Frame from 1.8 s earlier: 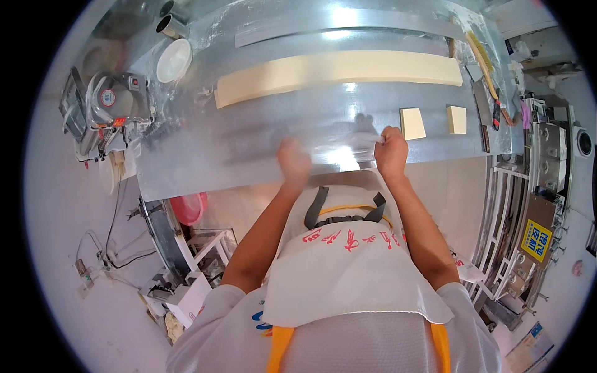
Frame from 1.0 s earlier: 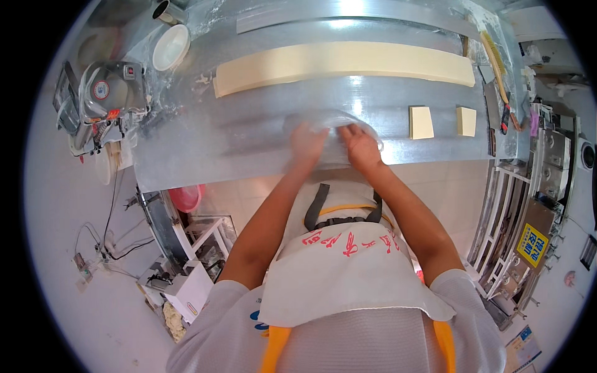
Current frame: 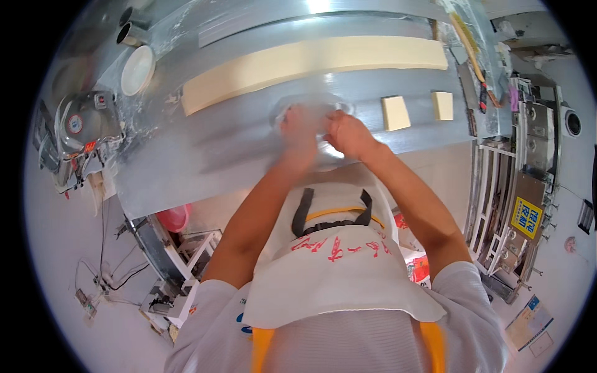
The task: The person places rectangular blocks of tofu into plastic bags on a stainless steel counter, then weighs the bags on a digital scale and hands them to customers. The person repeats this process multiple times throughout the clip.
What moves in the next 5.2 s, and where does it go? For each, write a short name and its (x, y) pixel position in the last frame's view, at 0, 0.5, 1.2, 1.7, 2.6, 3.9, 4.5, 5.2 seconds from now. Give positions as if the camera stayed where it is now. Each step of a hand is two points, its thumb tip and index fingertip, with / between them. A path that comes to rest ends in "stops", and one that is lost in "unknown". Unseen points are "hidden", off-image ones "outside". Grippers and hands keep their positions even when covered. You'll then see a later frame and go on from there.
pale yellow block of thin sheets: (443, 105) (441, 106) (418, 154) (427, 138) (452, 130) (299, 130) (291, 128) (287, 128)
pale yellow block of thin sheets: (396, 113) (396, 113) (396, 113) (396, 113) (396, 113) (396, 113) (394, 119) (393, 126)
left hand: (310, 136)/(301, 108) (379, 171)/(374, 171) (416, 160)/(408, 156) (411, 137)/(406, 130) (405, 142)/(399, 140) (295, 134)/(299, 134) (322, 145)/(308, 141) (387, 161)/(379, 161)
right hand: (331, 136)/(322, 125) (443, 97)/(438, 91) (426, 146)/(423, 140) (455, 131)/(447, 133) (456, 122)/(443, 114) (297, 125)/(292, 122) (292, 115)/(290, 106) (392, 108)/(386, 104)

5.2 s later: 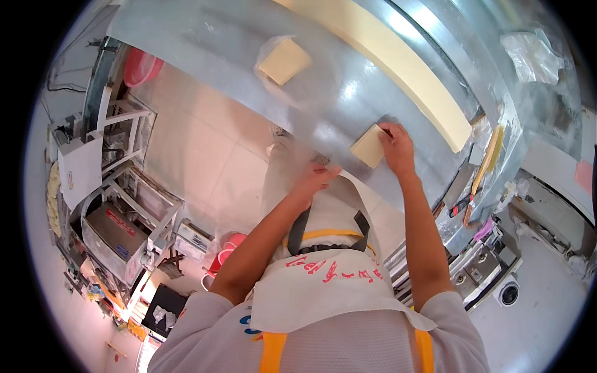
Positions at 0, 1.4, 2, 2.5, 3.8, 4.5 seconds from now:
pale yellow block of thin sheets: (370, 146) (296, 68) (310, 90) (311, 87) (292, 85) (291, 105)
left hand: (336, 171)/(329, 167) (284, 64)/(279, 67) (304, 89)/(310, 96) (308, 88)/(303, 113) (271, 70)/(277, 75) (270, 95)/(288, 86)
right hand: (383, 134)/(382, 126) (307, 34)/(293, 43) (317, 79)/(319, 70) (323, 71)/(324, 61) (290, 63)/(294, 57) (308, 78)/(300, 84)

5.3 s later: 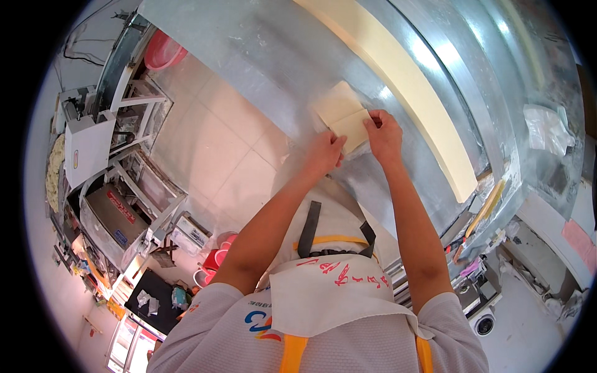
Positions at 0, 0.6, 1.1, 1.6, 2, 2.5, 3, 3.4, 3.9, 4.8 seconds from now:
clear plastic bag with handles: (342, 121) (342, 121) (342, 121) (346, 117) (371, 120) (424, 169) (410, 327) (380, 357) (351, 370) outside
pale yellow block of thin sheets: (352, 131) (349, 133) (349, 133) (349, 133) (366, 132) hidden hidden hidden hidden hidden
left hand: (345, 138)/(340, 151) (331, 123)/(328, 136) (329, 122)/(323, 128) (313, 98)/(311, 93) (343, 87)/(340, 91) (382, 134)/(378, 133) (396, 304)/(398, 296) (394, 326)/(395, 322) (382, 338)/(382, 336) outside
right hand: (367, 120)/(370, 115) (359, 104)/(362, 103) (362, 104)/(363, 99) (363, 148)/(365, 148) (402, 144)/(395, 145) (415, 184)/(420, 171) (402, 304)/(405, 297) (389, 340)/(389, 337) (344, 363)/(344, 362) outside

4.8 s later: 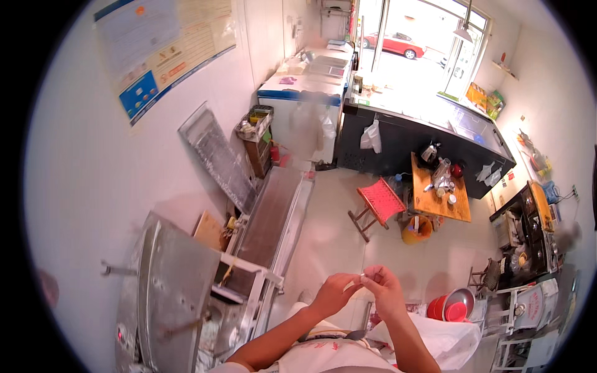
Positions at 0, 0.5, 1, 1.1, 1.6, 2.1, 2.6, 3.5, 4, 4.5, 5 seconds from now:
clear plastic bag with handles: (364, 280) (355, 142) (338, 78) (335, 75) (331, 73) (330, 75) (329, 80) (329, 83) (327, 87) (324, 86) (312, 80)
clear zip plastic bag: hidden hidden (312, 86) (312, 86) (312, 86) (312, 86) (312, 86) (312, 86) (312, 86) (315, 93) (285, 81)
left hand: (360, 287)/(359, 278) (353, 142)/(354, 144) (331, 78)/(333, 83) (327, 75)/(329, 79) (323, 72)/(325, 76) (324, 74)/(326, 78) (326, 75)/(329, 77) (325, 78)/(326, 80) (316, 88)/(315, 88) (308, 93)/(305, 94) (278, 77)/(276, 78)
right hand: (365, 277)/(366, 272) (357, 131)/(359, 128) (347, 73)/(346, 71) (345, 70)/(344, 69) (339, 70)/(340, 69) (333, 77)/(332, 72) (328, 78)/(327, 80) (329, 84)/(327, 85) (338, 89)/(336, 87) (331, 86)/(329, 85) (316, 79)/(316, 80)

